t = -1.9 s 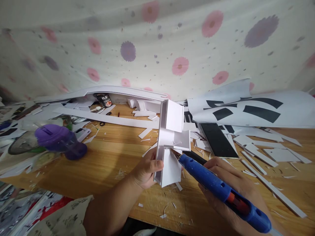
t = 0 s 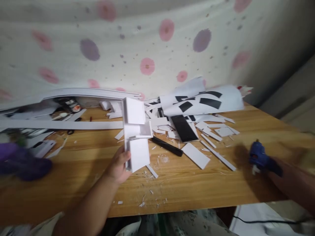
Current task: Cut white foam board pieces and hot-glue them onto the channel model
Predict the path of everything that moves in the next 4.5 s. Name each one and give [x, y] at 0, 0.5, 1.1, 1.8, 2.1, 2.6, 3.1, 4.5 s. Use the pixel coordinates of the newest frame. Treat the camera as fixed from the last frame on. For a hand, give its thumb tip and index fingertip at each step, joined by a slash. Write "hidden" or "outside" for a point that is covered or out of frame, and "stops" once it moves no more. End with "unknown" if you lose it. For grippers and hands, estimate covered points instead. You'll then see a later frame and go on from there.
white foam board channel model: [136, 134] [137, 134] [140, 134] [141, 136] [142, 137] [141, 138] [142, 140] [140, 141]
left hand: [132, 151]/[142, 144] [132, 153]/[142, 144] [138, 153]/[145, 146] [140, 154]/[145, 149] [141, 153]/[145, 150] [141, 151]/[145, 150] [141, 149]/[145, 151] [141, 152]/[144, 152]

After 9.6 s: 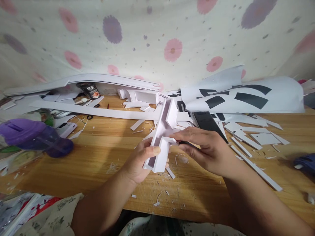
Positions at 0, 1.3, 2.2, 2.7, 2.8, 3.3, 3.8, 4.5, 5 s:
white foam board channel model: [162, 135] [160, 132] [158, 141] [160, 145] [160, 145] [153, 140] [152, 142] stops
left hand: [161, 148]/[166, 146] [168, 153]/[161, 134] [157, 139]/[163, 137] [158, 144]/[164, 143] [157, 143]/[163, 143] [153, 140]/[165, 136] [147, 142]/[162, 134] [147, 147]/[161, 136] [140, 142]/[155, 132]
right hand: [181, 144]/[170, 139] [172, 140]/[173, 121] [175, 140]/[169, 134] [172, 143]/[167, 145] [172, 144]/[167, 146] [169, 164]/[156, 147] [169, 160]/[158, 145] [172, 154]/[163, 145] [185, 146]/[190, 144]

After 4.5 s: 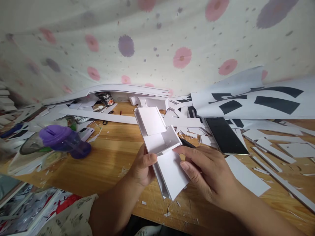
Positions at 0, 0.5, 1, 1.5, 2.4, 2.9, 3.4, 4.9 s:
white foam board channel model: [160, 150] [160, 150] [162, 150] [162, 151] [162, 152] [161, 149] [163, 147] [147, 117]
left hand: [158, 154]/[171, 143] [151, 150]/[165, 140] [154, 151]/[168, 148] [157, 153]/[171, 144] [159, 156]/[173, 145] [159, 154]/[168, 141] [168, 161]/[169, 139] [150, 120]/[146, 114]
right hand: [183, 163]/[173, 153] [196, 155]/[201, 154] [193, 157]/[186, 155] [187, 161]/[171, 153] [185, 161]/[178, 153] [192, 152]/[201, 160] [196, 150]/[195, 149] [184, 159]/[184, 165]

